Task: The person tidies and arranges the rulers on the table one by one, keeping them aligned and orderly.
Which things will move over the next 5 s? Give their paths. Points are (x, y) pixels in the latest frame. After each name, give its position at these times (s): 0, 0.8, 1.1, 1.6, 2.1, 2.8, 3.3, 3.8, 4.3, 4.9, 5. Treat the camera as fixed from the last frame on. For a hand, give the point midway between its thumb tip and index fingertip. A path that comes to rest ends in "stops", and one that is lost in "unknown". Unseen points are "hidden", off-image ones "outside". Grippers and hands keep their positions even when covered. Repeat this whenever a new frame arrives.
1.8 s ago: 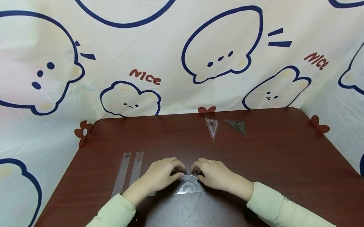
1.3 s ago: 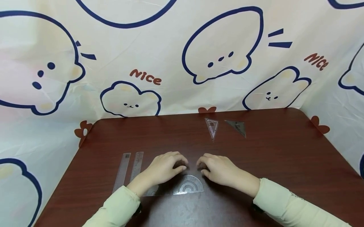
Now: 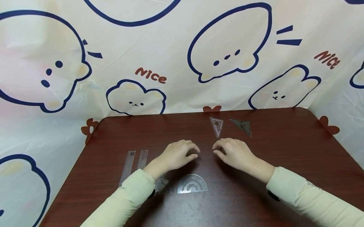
clear pink set square: (217, 126) (217, 126) (217, 126) (217, 126) (216, 126) (214, 125) (212, 127) (211, 130) (211, 134) stops
left hand: (195, 155) (197, 146) (197, 141) (200, 139) (200, 140) (198, 140) (198, 138) (198, 131) (201, 134) stops
right hand: (210, 151) (216, 142) (217, 138) (216, 131) (215, 127) (213, 127) (213, 127) (214, 130) (213, 133) stops

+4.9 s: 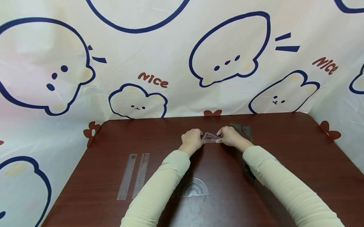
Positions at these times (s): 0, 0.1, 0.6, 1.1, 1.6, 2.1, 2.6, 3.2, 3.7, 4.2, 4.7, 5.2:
clear pink set square: (210, 138) (211, 138) (211, 138) (211, 138) (210, 138) (210, 139) (211, 137) (211, 136) (212, 136) (214, 139) (217, 144) (222, 154)
left hand: (200, 138) (200, 138) (200, 138) (201, 140) (201, 139) (201, 140) (202, 139) (201, 137) (202, 137) (203, 140) (206, 146) (210, 156)
right hand: (212, 139) (212, 138) (212, 138) (212, 138) (212, 139) (213, 138) (213, 137) (213, 138) (214, 138) (215, 142) (218, 146) (224, 157)

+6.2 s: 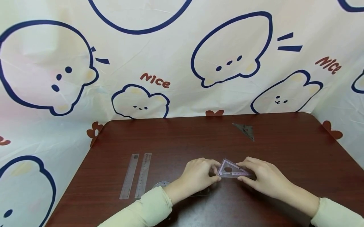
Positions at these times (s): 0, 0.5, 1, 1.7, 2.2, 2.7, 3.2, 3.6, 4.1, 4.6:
clear pink set square: (230, 170) (233, 179) (230, 183) (229, 185) stops
left hand: (217, 173) (219, 182) (218, 182) (216, 184) (216, 185) (215, 186) (215, 186) (215, 187) (215, 183) (217, 176)
right hand: (233, 173) (234, 182) (233, 184) (232, 186) (233, 184) (231, 184) (231, 185) (232, 187) (235, 182) (235, 176)

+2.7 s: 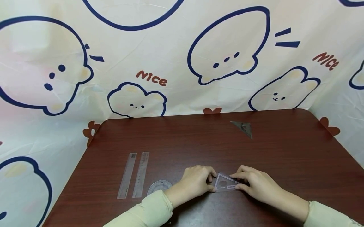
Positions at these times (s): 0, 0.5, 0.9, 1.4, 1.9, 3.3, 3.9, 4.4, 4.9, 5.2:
left hand: (213, 184) (213, 184) (213, 185) (213, 182) (215, 174) (215, 152) (219, 149) (219, 144) (219, 141) (220, 139)
right hand: (229, 182) (229, 183) (230, 185) (233, 180) (233, 174) (241, 151) (246, 144) (247, 138) (245, 133) (245, 131)

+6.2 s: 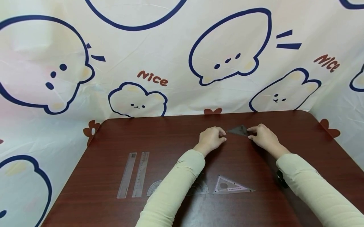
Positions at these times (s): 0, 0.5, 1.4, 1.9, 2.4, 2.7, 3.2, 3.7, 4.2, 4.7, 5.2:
dark grey set square: (240, 131) (237, 134) stops
left hand: (222, 137) (224, 137) (225, 140) (226, 140) (226, 141) (226, 142) stops
right hand: (245, 134) (243, 135) (238, 137) (238, 137) (238, 137) (238, 137) (241, 135) (242, 136) (243, 136) (243, 133) (242, 133)

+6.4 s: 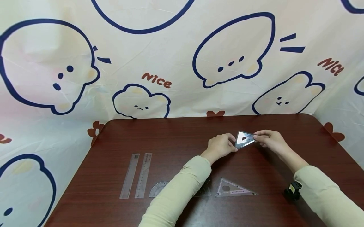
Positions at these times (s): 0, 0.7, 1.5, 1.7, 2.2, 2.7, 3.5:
dark grey set square: (245, 139) (248, 141) (253, 144) (254, 144) (260, 147) (266, 153) (275, 164)
left hand: (233, 145) (236, 145) (241, 147) (242, 148) (246, 151) (254, 159) (263, 168)
right hand: (250, 135) (254, 138) (261, 142) (262, 143) (267, 146) (273, 151) (280, 162)

